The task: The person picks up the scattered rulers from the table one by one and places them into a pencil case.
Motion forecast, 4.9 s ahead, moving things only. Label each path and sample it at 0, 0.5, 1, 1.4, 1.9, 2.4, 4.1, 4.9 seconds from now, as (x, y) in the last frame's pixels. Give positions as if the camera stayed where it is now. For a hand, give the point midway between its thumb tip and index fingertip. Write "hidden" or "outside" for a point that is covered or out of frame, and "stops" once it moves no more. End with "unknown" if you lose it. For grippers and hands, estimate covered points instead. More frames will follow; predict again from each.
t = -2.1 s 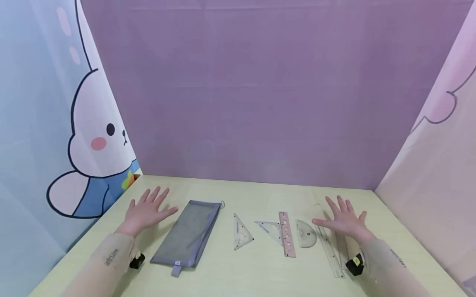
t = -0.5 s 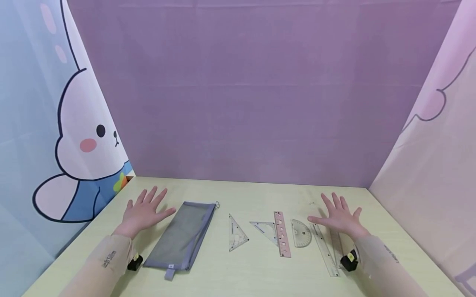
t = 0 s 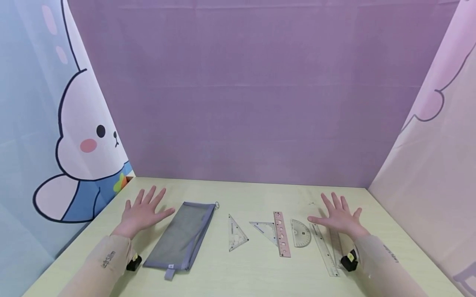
right hand: (316, 207) (316, 206) (316, 205) (307, 208) (289, 211) (279, 212) (230, 224) (228, 228)

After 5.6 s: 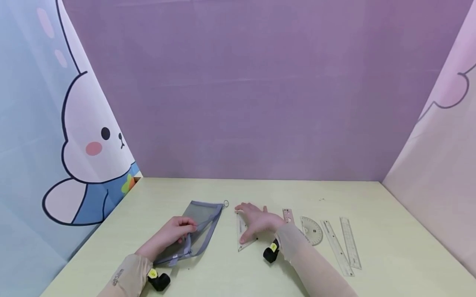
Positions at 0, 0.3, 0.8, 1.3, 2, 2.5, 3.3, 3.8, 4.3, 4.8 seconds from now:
clear set square: (244, 233) (244, 234) (243, 232) (244, 233) (241, 232) (240, 232) (239, 231) (237, 229) stops
right hand: (236, 225) (235, 223) (235, 220) (234, 214) (235, 219) stops

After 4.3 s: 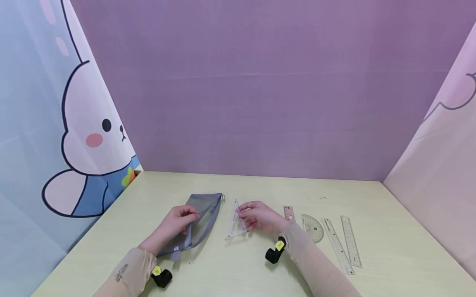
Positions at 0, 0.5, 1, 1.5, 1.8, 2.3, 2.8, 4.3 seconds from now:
clear set square: (237, 225) (235, 225) (228, 225) (217, 222) (209, 221) hidden hidden hidden
right hand: (236, 215) (235, 216) (228, 217) (217, 216) (210, 217) (206, 215) (237, 206) (278, 226)

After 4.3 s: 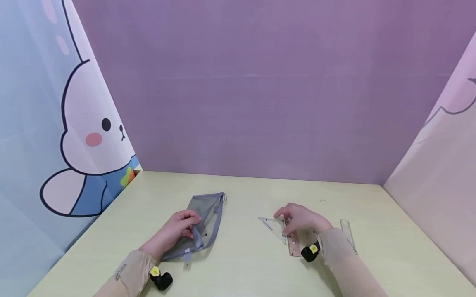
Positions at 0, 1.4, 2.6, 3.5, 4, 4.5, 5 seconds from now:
clear set square with blue print: (276, 228) (268, 231) (268, 231) (263, 227) (263, 224) stops
right hand: (278, 226) (260, 228) (259, 230) (256, 223) (258, 219) (261, 211) (263, 212)

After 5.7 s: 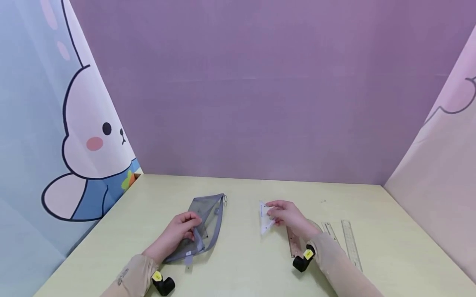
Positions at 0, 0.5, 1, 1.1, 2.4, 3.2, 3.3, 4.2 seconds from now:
clear set square with blue print: (266, 219) (261, 216) (258, 212) (256, 212) (236, 218) (228, 216) (225, 216) (217, 217)
right hand: (266, 209) (261, 208) (257, 205) (255, 205) (234, 212) (225, 209) (223, 208) (217, 208)

